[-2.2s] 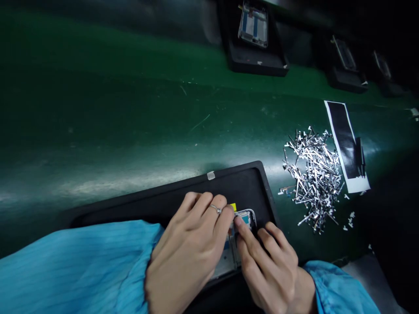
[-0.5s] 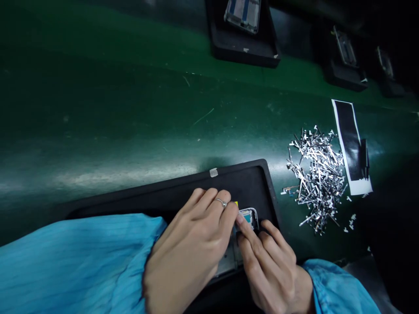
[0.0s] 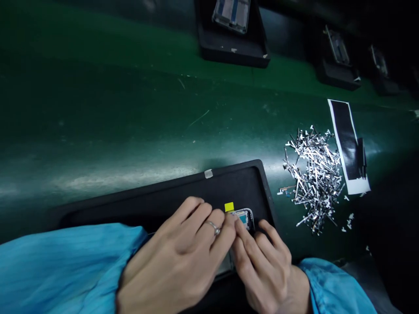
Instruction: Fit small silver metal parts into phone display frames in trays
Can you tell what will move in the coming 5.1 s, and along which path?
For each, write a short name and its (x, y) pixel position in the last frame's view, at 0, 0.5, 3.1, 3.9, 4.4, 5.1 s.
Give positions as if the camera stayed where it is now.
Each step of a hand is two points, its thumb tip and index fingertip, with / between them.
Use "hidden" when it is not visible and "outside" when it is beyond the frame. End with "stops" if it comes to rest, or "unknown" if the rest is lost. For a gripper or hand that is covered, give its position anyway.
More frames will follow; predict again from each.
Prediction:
black tray with phone display frame: (232, 24) (232, 24) (190, 3) (214, 105) (236, 201) (206, 210)
small silver metal strip: hidden hidden hidden hidden (342, 191) (376, 211)
left hand: (220, 235)/(234, 222) (210, 222)/(222, 228) (157, 24)/(145, 20) unknown
right hand: (243, 267)/(229, 243) (245, 266)/(229, 242) (312, 198)/(299, 189) (315, 189)/(300, 195) (351, 195)/(341, 187) (373, 222)/(369, 209)

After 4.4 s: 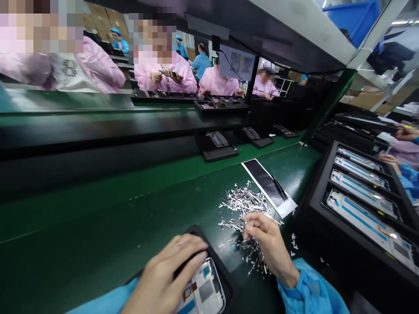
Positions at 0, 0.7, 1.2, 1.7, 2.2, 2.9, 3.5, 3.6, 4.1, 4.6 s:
black tray with phone display frame: (177, 283) outside stops
small silver metal strip: (243, 225) (246, 231) (246, 269) (249, 290) (177, 275) (196, 273) (189, 269) (191, 270) stops
left hand: (202, 261)/(206, 254) (248, 232)/(248, 233) (242, 274)/(243, 289) (250, 286)/(246, 312) (175, 270)/(176, 288) (180, 269)/(196, 279) (176, 265)/(183, 288) (179, 264)/(183, 288) (184, 264)/(189, 283) (181, 268)/(184, 292)
right hand: (246, 225)/(243, 222) (249, 239)/(246, 231) (247, 265)/(249, 282) (252, 277)/(252, 297) (296, 245)/(295, 249) (211, 301)/(199, 284) (209, 278)/(199, 269) (207, 281)/(197, 277) (200, 312)/(192, 309) outside/(193, 305)

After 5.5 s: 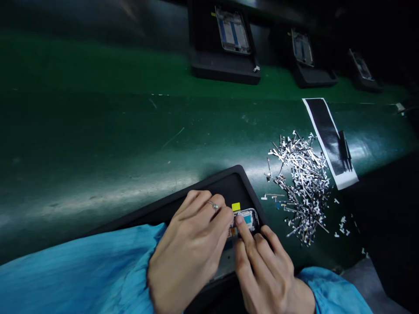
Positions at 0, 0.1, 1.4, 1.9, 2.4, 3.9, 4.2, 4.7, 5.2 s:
small silver metal strip: (236, 215) (235, 216) (237, 215) (236, 214) (235, 214) (228, 216) (229, 216) (229, 216) (224, 217)
left hand: (225, 215)/(232, 229) (225, 216)/(232, 230) (226, 216)/(235, 231) (228, 213)/(235, 225) (225, 215)/(235, 228) (217, 209)/(223, 225) (208, 232)/(225, 223) unknown
right hand: (247, 268)/(233, 244) (248, 264)/(233, 243) (246, 268)/(233, 246) (249, 265)/(232, 240) (249, 266)/(231, 241) (246, 262)/(231, 239) (247, 260)/(232, 238) (241, 263)/(230, 241) (238, 260)/(227, 243)

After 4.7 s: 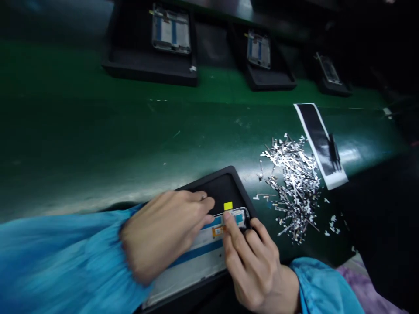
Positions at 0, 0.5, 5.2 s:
right hand: (231, 259)/(221, 239) (228, 257)/(218, 241) (272, 220)/(268, 226)

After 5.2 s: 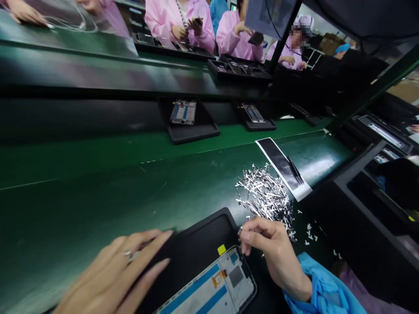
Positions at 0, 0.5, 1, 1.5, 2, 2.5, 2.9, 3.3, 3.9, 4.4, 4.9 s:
small silver metal strip: (240, 231) (227, 251) (231, 275) (238, 295) (214, 261) (227, 260) (223, 259) (223, 256) stops
right hand: (241, 234)/(240, 241) (234, 253)/(229, 260) (235, 272)/(235, 278) (236, 285)/(238, 297) (315, 245)/(315, 247) (251, 288)/(234, 275) (243, 301)/(225, 284) (243, 301)/(226, 283) (240, 305)/(224, 282) (237, 304)/(227, 290) (242, 302)/(231, 292)

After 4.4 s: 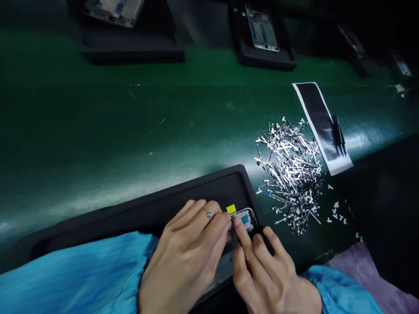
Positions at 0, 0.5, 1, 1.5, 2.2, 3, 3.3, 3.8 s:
small silver metal strip: (232, 217) (231, 217) (230, 216) (234, 217) (231, 219) (223, 220) stops
left hand: (221, 218)/(229, 231) (220, 217)/(229, 232) (217, 219)/(229, 229) (222, 235)/(237, 220) (215, 238)/(231, 227) (207, 230)/(223, 233) (207, 224)/(216, 235) (203, 220)/(200, 237)
right hand: (246, 273)/(234, 251) (251, 270)/(238, 252) (247, 270)/(235, 250) (247, 267)/(235, 251) stops

